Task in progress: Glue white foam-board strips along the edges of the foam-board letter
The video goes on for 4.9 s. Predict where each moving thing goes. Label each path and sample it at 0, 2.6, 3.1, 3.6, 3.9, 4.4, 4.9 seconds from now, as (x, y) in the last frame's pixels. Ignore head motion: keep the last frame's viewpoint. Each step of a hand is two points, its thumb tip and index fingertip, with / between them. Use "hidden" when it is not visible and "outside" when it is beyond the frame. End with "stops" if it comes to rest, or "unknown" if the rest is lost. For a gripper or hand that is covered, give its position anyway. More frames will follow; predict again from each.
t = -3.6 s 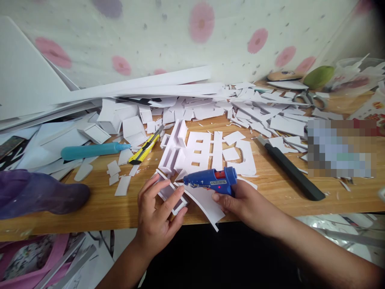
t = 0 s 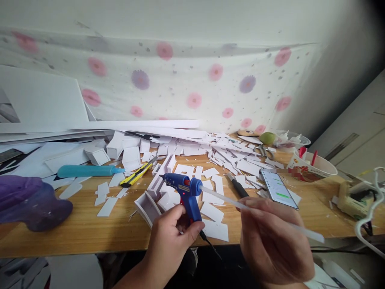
blue hot glue gun: (185, 189) hidden hidden (189, 207) stops
long translucent glue stick: (260, 214) (239, 209) (238, 211) (245, 207) (246, 205) (238, 206) (238, 206)
left hand: (198, 222)/(194, 225) (225, 217)/(227, 219) (224, 220)/(225, 222) (180, 228)/(189, 222) (153, 217)/(158, 208) stops

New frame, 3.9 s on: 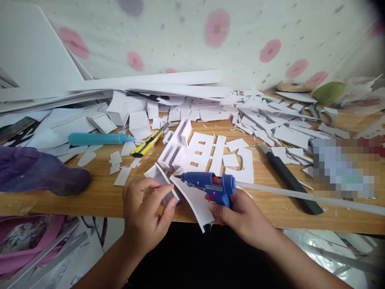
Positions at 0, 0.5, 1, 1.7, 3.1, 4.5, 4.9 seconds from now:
blue hot glue gun: (212, 185) (210, 187) (210, 187) (215, 181) (214, 187) (203, 185) (208, 182)
long translucent glue stick: (310, 197) (294, 196) (291, 194) (295, 186) (293, 194) (291, 186) (288, 172)
right hand: (210, 204)/(207, 204) (207, 204)/(205, 204) (210, 204)/(204, 203) (216, 200)/(210, 197) (212, 204)/(207, 200) (209, 205)/(205, 202) (213, 203)/(212, 203)

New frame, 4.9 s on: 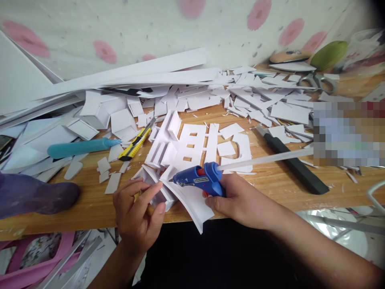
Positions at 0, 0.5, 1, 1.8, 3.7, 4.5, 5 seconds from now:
blue hot glue gun: (202, 178) (195, 181) (200, 178) (208, 171) (221, 179) (225, 185) (220, 185)
long translucent glue stick: (289, 156) (292, 162) (291, 154) (317, 156) (332, 190) (321, 195) (322, 179)
left hand: (158, 200)/(161, 184) (159, 200)/(161, 184) (159, 199)/(161, 186) (158, 199)/(161, 185) (159, 203)/(151, 189) (165, 203)/(158, 192) (164, 205)/(163, 197)
right hand: (209, 200)/(208, 200) (206, 201)/(209, 201) (208, 201)/(208, 199) (213, 198)/(215, 201) (225, 211)/(222, 201) (227, 205)/(215, 194) (222, 207)/(211, 194)

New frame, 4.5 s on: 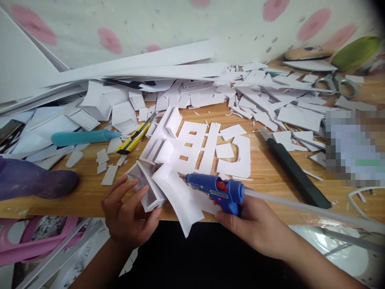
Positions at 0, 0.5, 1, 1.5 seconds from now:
blue hot glue gun: (218, 189) (212, 190) (220, 205) (245, 220)
long translucent glue stick: (319, 214) (322, 199) (367, 235) outside
left hand: (156, 201)/(149, 190) (155, 203)/(153, 196) (158, 206)/(149, 198) (151, 206)/(143, 199)
right hand: (217, 211)/(206, 198) (212, 213)/(202, 197) (218, 234)/(220, 226) (235, 250)/(230, 233)

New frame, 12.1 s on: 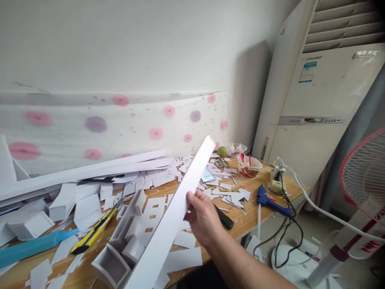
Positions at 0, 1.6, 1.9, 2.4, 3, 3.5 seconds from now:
long white foam-board strip: (171, 221) hidden outside outside outside outside
black utility knife: (223, 217) (214, 222) (197, 239) (170, 245) (169, 250) (174, 245)
right hand: (186, 193)/(184, 198) (211, 227)/(207, 211) (197, 250)/(187, 226) (173, 255)/(160, 234) (175, 261)/(157, 240) (178, 254)/(161, 239)

